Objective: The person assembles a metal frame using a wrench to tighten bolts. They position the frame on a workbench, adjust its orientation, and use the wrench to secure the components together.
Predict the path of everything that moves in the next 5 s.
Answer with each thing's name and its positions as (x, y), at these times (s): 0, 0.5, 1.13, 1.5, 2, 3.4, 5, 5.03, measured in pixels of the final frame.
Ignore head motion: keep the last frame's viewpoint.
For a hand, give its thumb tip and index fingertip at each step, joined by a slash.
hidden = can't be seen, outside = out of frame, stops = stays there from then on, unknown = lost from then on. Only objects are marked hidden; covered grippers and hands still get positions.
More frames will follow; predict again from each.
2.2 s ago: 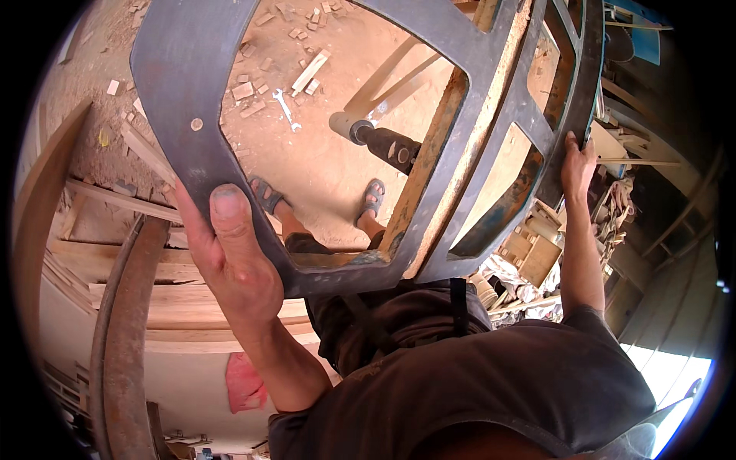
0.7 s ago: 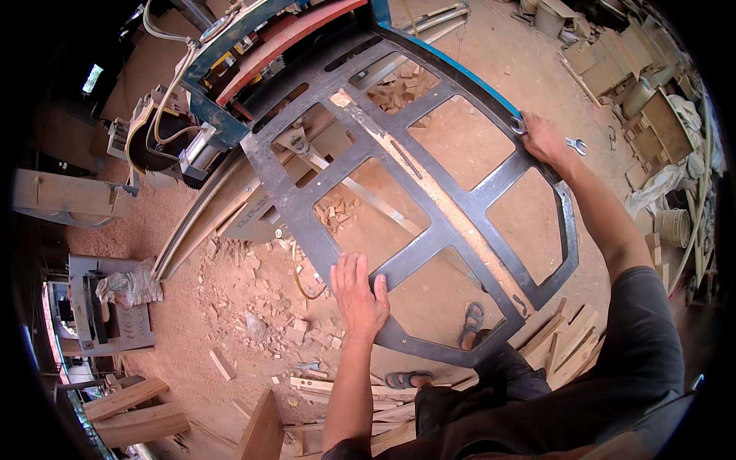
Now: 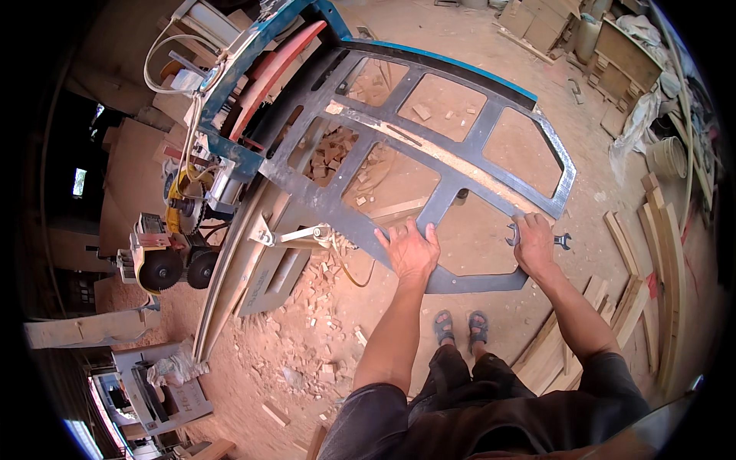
gray metal sliding table frame with blue fence: (420, 155) (433, 135) (456, 134) (424, 132) (431, 127) (384, 176) (279, 363) (278, 366)
large silver open-ended wrench: (538, 238) (551, 232) (587, 170) (581, 138) (582, 144) (543, 153) (381, 395) (378, 398)
left hand: (430, 228)/(410, 223) (446, 208)/(427, 208) (443, 256)/(436, 271) (445, 268)/(442, 275) (470, 265)/(459, 284) (477, 323)/(466, 339) (326, 455)/(333, 459) (324, 456)/(331, 459)
right hand: (522, 234)/(516, 220) (533, 224)/(530, 213) (578, 155)/(578, 147) (555, 128)/(563, 125) (561, 137)/(567, 132) (543, 188)/(534, 184) (381, 413)/(373, 408) (377, 415)/(370, 411)

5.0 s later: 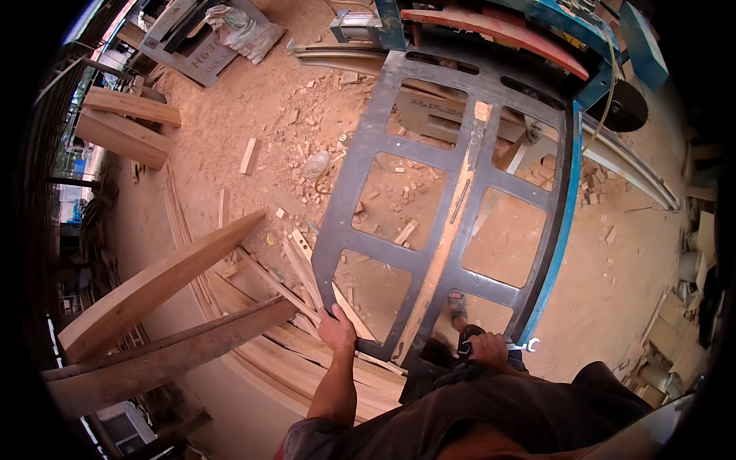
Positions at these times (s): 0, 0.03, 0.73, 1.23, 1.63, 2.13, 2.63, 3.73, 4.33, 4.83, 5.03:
gray metal sliding table frame with blue fence: (460, 195) (454, 194) (360, 169) (329, 154) (321, 153) (317, 154) (314, 158) (310, 164) (306, 168) (323, 151) (330, 146)
large silver open-ended wrench: (504, 347) (500, 346) (399, 315) (362, 290) (362, 290) (352, 290) (354, 290) (354, 296) (349, 296) (363, 292) (332, 293)
left hand: (336, 304)/(327, 309) (331, 302)/(323, 307) (253, 263)/(251, 271) (232, 246)/(231, 255) (230, 246)/(229, 256) (231, 244)/(227, 251) (233, 244)/(228, 249) (234, 247)/(228, 252) (235, 250)/(227, 251) (239, 249)/(230, 248) (242, 247)/(233, 245)
right hand: (468, 350)/(473, 341) (464, 347)/(468, 340) (371, 311)/(372, 306) (334, 287)/(335, 284) (331, 294)/(329, 282) (327, 291)/(325, 283) (327, 297)/(326, 285) (329, 299)/(327, 290) (328, 300)/(324, 288) (334, 295)/(333, 284) (315, 289)/(321, 284)

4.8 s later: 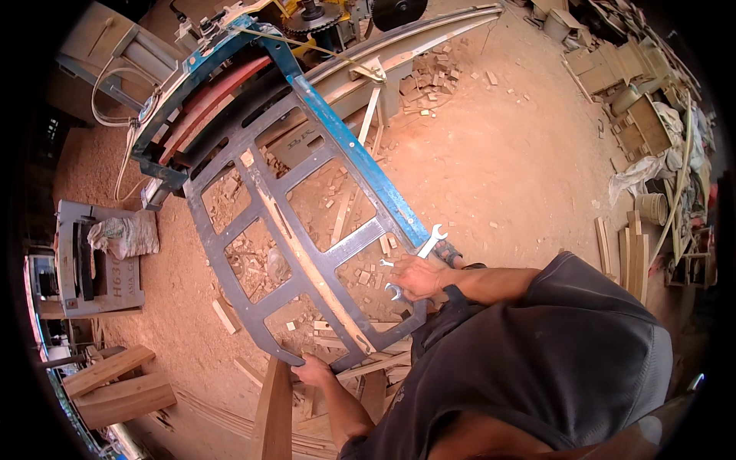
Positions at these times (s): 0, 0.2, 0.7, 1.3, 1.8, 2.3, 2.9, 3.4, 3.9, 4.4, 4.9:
gray metal sliding table frame with blue fence: (282, 224) (283, 216) (276, 217) (286, 226) (288, 226) (279, 218) (276, 217) (272, 218) (287, 224) (293, 244) (304, 253)
large silver open-ended wrench: (419, 260) (406, 265) (589, 356) (600, 355) (588, 348) (580, 318) (537, 248) (496, 253) (417, 302) (407, 293) (422, 297)
left hand: (303, 356)/(296, 365) (303, 352)/(296, 360) (304, 354)/(297, 363) (305, 357)/(297, 366) (305, 358)/(298, 366) (304, 355)/(296, 362) (304, 352)/(296, 359) (300, 350)/(296, 361) (297, 350)/(294, 356) (309, 361)/(306, 369) (315, 359)/(313, 367)
right hand: (405, 287)/(395, 281) (394, 276)/(392, 271) (602, 401)/(554, 439) (605, 404)/(569, 427) (593, 402)/(548, 437) (599, 385)/(558, 408) (523, 214)/(518, 220) (486, 261)/(480, 258) (424, 304)/(409, 300) (407, 305)/(411, 294) (423, 305)/(424, 297)

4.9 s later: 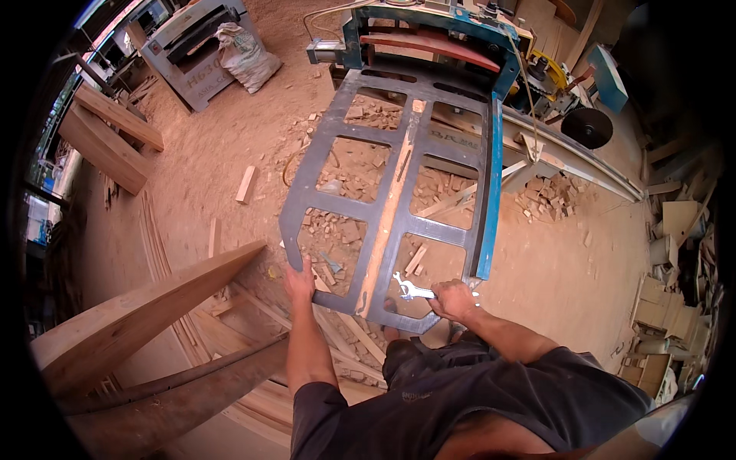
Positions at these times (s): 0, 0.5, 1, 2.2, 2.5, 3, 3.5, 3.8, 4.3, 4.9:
gray metal sliding table frame with blue fence: (398, 178) (416, 185) (396, 179) (381, 168) (380, 167) (403, 171) (450, 178) (497, 193) (556, 219) (616, 237)
large silver open-ended wrench: (437, 294) (462, 302) (436, 301) (437, 293) (437, 291) (469, 295) (524, 304) (569, 310) (616, 315) (558, 410)
left hand: (308, 257)/(295, 264) (322, 263)/(312, 268) (300, 252)/(290, 258) (302, 243)/(297, 254) (298, 238)/(297, 252) (324, 244)/(320, 260) (385, 263)/(369, 275) (459, 282)/(442, 295) (542, 305)/(520, 304) (503, 330)/(494, 320)
right hand: (432, 301)/(437, 296) (457, 312)/(459, 303) (432, 306)/(434, 295) (434, 299)/(434, 289) (436, 299)/(435, 289) (467, 301)/(467, 292) (524, 307)/(524, 302) (567, 313)/(568, 308) (613, 313)/(615, 307) (552, 410)/(551, 409)

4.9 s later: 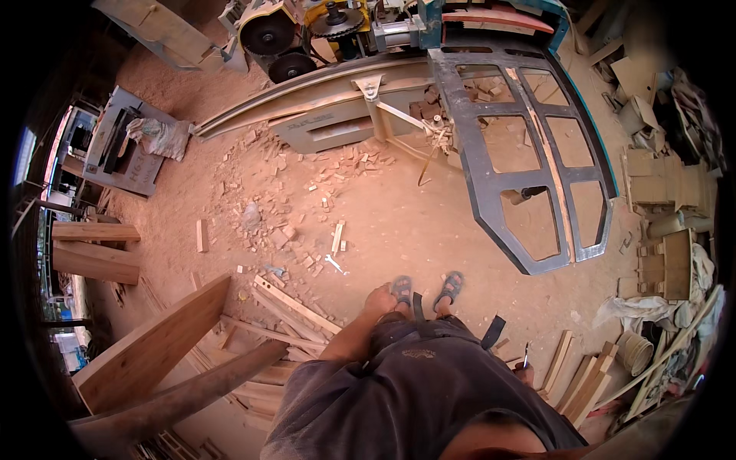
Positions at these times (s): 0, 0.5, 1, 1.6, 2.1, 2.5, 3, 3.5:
gray metal sliding table frame with blue fence: (538, 132) (538, 132) (538, 132) (538, 132) (535, 139) (527, 133) (534, 143) (531, 151)
large silver open-ended wrench: (526, 362) (505, 337) (495, 328) (509, 338) (527, 334) (586, 289) (589, 288) (613, 274)
left hand: (391, 297)/(385, 288) (345, 311)/(343, 310) (341, 293)/(333, 285) (465, 224)/(463, 208) (510, 185)/(491, 170) (512, 181)/(494, 170) (542, 198)/(527, 182) (568, 232)/(557, 230)
right hand: (517, 364)/(515, 363) (496, 343)/(495, 339) (491, 333)/(490, 327) (505, 332)/(506, 328) (525, 332)/(526, 328) (581, 291)/(584, 290) (591, 297)/(587, 284) (615, 279)/(611, 275)

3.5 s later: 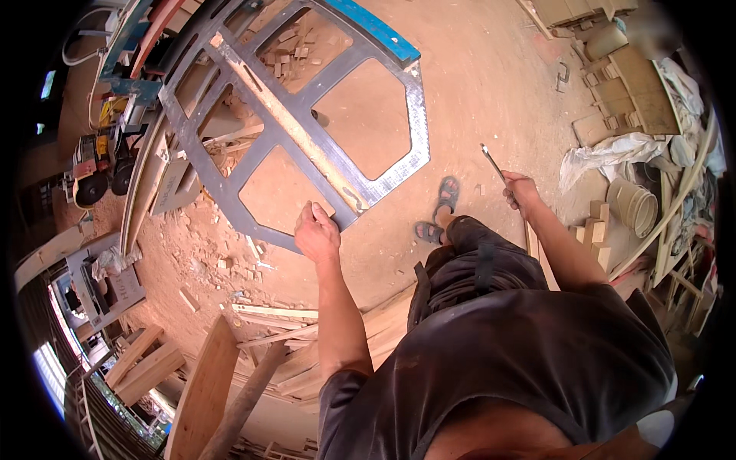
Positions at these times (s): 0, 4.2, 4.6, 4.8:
gray metal sliding table frame with blue fence: (276, 109) hidden hidden (319, 83)
large silver open-ended wrench: (501, 175) (364, 132) (379, 132) (418, 106)
right hand: (506, 183)/(500, 177) (365, 136)/(362, 135) (378, 135)/(377, 133) (408, 103)/(405, 101)

